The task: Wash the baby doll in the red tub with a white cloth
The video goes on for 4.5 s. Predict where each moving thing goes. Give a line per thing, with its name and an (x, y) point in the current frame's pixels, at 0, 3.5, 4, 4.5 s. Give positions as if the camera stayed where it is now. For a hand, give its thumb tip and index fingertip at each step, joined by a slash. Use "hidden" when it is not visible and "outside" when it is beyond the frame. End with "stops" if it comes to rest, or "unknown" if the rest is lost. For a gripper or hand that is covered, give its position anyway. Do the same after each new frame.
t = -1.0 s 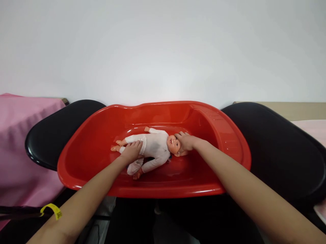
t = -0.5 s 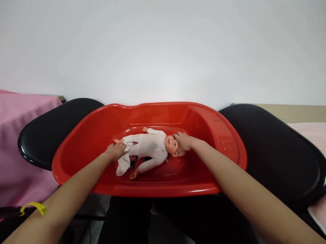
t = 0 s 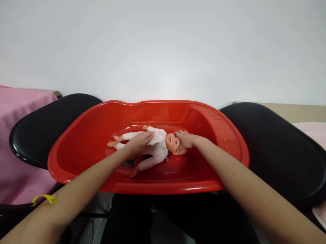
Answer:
white patterned washcloth: (152, 139) (133, 134) (130, 133) (130, 133)
left hand: (153, 148)/(157, 141) (139, 136)/(139, 131) (135, 135)/(134, 132) (134, 135)/(133, 133)

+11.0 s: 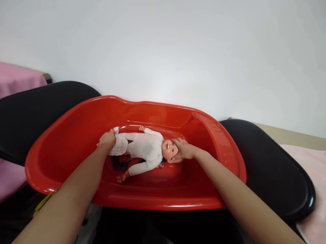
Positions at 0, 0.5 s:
white patterned washcloth: (118, 144) (126, 138)
left hand: (113, 131)/(112, 136) (142, 135)/(143, 131)

